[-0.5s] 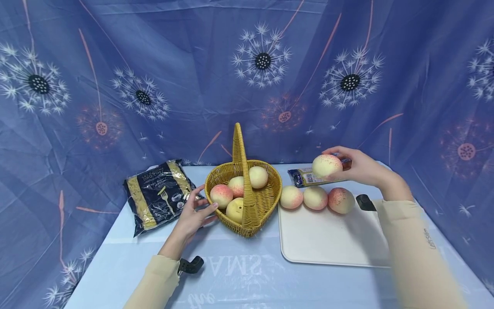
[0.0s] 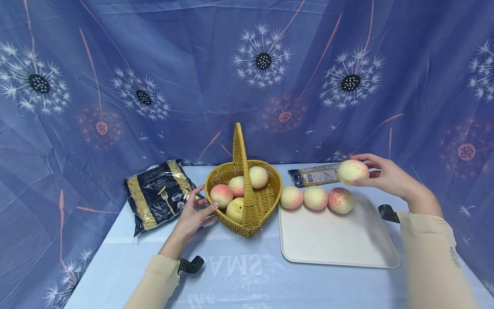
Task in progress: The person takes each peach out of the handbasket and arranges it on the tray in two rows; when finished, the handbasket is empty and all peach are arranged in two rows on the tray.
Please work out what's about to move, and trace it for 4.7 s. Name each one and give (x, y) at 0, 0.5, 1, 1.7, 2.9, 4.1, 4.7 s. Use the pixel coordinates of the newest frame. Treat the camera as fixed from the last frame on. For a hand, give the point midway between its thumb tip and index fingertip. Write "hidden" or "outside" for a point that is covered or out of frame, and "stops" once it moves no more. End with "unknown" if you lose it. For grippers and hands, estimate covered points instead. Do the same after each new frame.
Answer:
pale yellow peach with pink blush: (353, 173) (371, 185) (373, 199) (369, 201) stops
right hand: (354, 171) (374, 183) (374, 196) (371, 199) (370, 199) (365, 176) (301, 154)

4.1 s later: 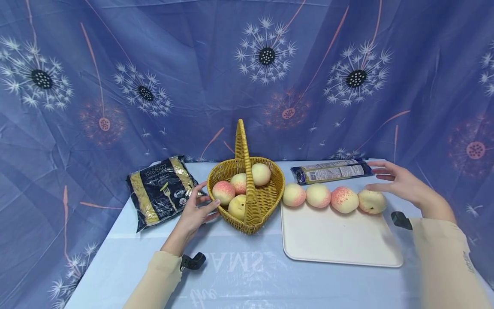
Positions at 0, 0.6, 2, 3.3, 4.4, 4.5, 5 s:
pale yellow peach with pink blush: (260, 174) (260, 174) (259, 174) (261, 178) (262, 173) (263, 172) (271, 167)
right hand: (369, 174) (304, 152) (253, 173) (260, 181) (260, 172) (260, 171) (268, 167)

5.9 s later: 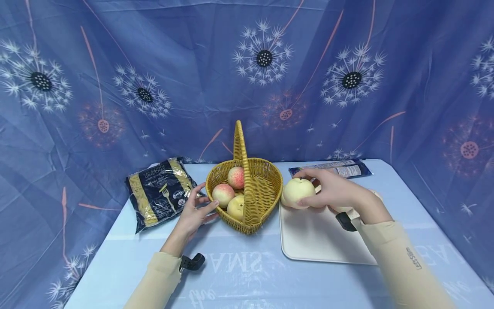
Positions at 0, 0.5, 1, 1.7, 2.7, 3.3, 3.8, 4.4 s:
pale yellow peach with pink blush: (299, 194) (304, 219) (298, 230) (294, 226) (296, 223) (297, 221) (293, 221) (293, 221)
right hand: (297, 193) (302, 219) (298, 231) (291, 224) (296, 223) stops

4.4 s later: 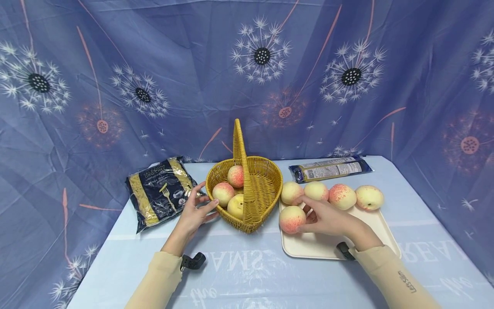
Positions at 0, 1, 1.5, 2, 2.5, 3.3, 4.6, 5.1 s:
yellow peach with red speckles: (237, 176) (237, 176) (237, 176) (237, 176) (237, 176) (238, 179) (259, 169) (275, 169)
right hand: (295, 221) (281, 184) (248, 166) (237, 167) (234, 173) (232, 177) (252, 167) (270, 167)

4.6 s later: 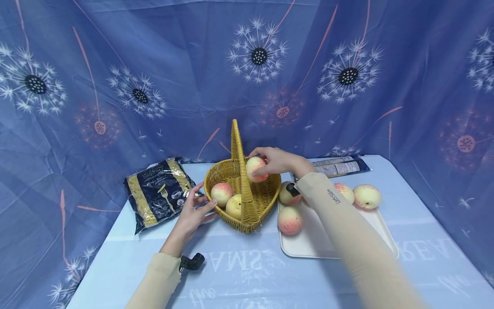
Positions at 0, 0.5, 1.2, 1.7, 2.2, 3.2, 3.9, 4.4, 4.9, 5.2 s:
yellow peach with red speckles: (257, 169) (273, 169) (306, 184) (321, 201) (324, 212) (319, 220) (319, 221) (318, 219) (324, 223) (319, 222)
right hand: (250, 167) (268, 166) (302, 181) (319, 198) (323, 210) (318, 216) (319, 219) (321, 217) (322, 221) (318, 219)

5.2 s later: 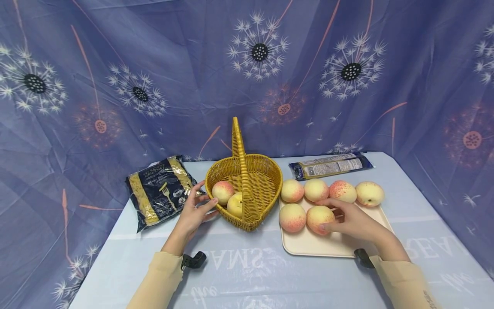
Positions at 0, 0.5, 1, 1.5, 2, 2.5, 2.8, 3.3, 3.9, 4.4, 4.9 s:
deep yellow peach: (239, 204) (239, 204) (239, 204) (239, 204) (239, 204) (239, 204) (238, 205) (242, 200) (244, 195) (246, 189) (255, 179)
right hand: (320, 218) (320, 217) (321, 207) (275, 177) (244, 190) (238, 197) (237, 200) (242, 198) (242, 195) (245, 189) (252, 181)

